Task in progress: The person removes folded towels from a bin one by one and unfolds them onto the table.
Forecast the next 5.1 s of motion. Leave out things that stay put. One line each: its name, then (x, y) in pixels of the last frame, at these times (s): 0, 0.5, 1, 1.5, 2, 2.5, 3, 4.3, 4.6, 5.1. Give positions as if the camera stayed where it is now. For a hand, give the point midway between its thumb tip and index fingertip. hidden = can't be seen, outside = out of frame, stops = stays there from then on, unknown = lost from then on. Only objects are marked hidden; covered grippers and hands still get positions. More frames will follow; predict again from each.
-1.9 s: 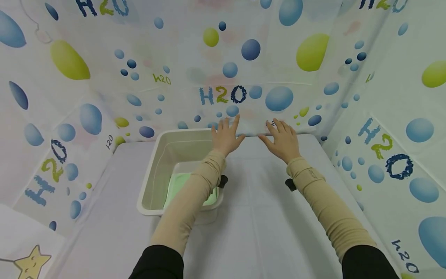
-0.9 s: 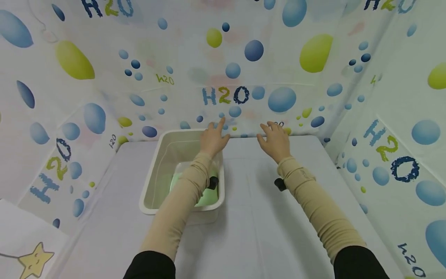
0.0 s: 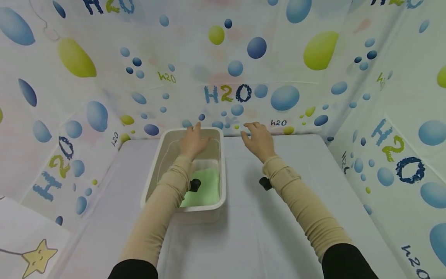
left hand: (199, 130) (183, 134) (171, 138) (161, 137) (157, 137) stops
right hand: (237, 129) (226, 122) (211, 118) (203, 117) (192, 119) (176, 123) (174, 136) (176, 152) (176, 158) (176, 164)

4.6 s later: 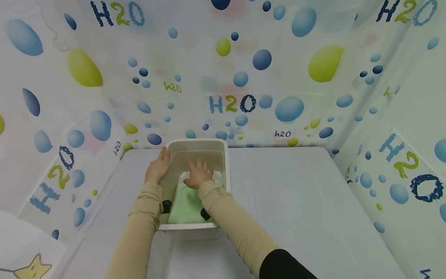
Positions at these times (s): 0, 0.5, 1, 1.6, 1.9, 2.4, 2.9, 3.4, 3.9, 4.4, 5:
right hand: (180, 167) (180, 173) (181, 177) (185, 184) (184, 186) (186, 187) (186, 189) (185, 192) (183, 190) (182, 186) (179, 181)

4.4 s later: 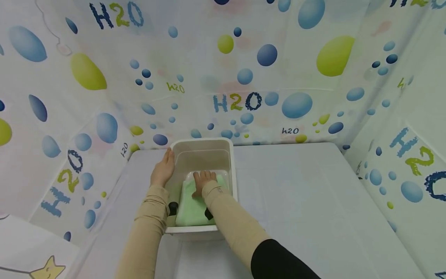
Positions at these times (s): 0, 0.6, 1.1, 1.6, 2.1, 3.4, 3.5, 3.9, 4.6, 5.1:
light green towel: (201, 201) (199, 196) (199, 196) (197, 194) (198, 173) (201, 156) (204, 155) (207, 150) (215, 142) (230, 139)
left hand: (165, 149) (165, 149) (166, 150) (166, 151) (165, 149) (164, 143) (165, 142) (170, 144) (193, 148) (204, 147)
right hand: (188, 186) (185, 182) (184, 180) (181, 177) (182, 162) (193, 146) (195, 145) (199, 137) (208, 125) (229, 120)

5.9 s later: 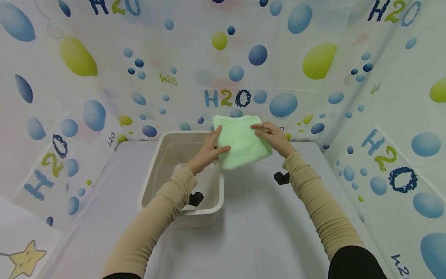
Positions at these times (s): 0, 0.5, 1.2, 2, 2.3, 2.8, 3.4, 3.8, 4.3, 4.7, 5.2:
light green towel: (242, 141) (255, 147) (269, 153) (281, 166) (283, 172) (283, 180) (286, 185) stops
left hand: (220, 136) (235, 139) (251, 144) (264, 159) (263, 166) (264, 175) (267, 179) (269, 178) (269, 180) (268, 183) (269, 185)
right hand: (248, 129) (259, 141) (273, 148) (284, 161) (285, 166) (287, 174) (290, 180) (291, 179) (297, 177) (296, 182) (298, 183)

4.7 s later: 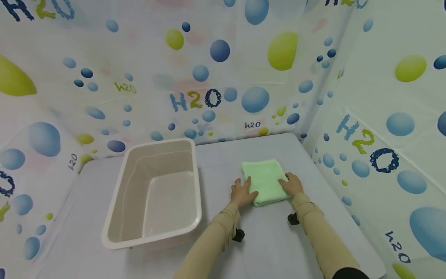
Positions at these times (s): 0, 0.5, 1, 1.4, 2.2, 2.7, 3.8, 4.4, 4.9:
light green towel: (266, 182) (267, 182) (267, 182) (267, 181) (268, 179) (268, 180) (263, 182) (260, 181) (255, 177)
left hand: (248, 183) (248, 185) (250, 184) (260, 187) (280, 203) (276, 202) (252, 183) (235, 185) (224, 185)

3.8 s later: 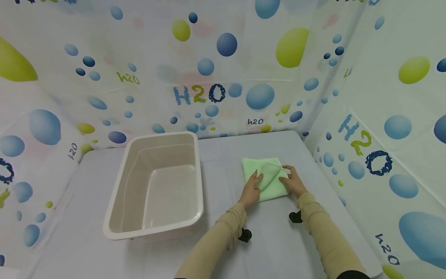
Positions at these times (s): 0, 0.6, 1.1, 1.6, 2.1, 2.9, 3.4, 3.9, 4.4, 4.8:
light green towel: (266, 179) (262, 178) (257, 175) (255, 172) (255, 174) (257, 175) (255, 175) (253, 177) stops
left hand: (254, 181) (237, 181) (226, 181) (220, 184) (219, 191) (216, 186) (216, 191) (220, 200) (221, 197) (221, 187)
right hand: (276, 172) (274, 177) (282, 175) (286, 177) (286, 177) (277, 187) (275, 184) (275, 177) (271, 179) (266, 183)

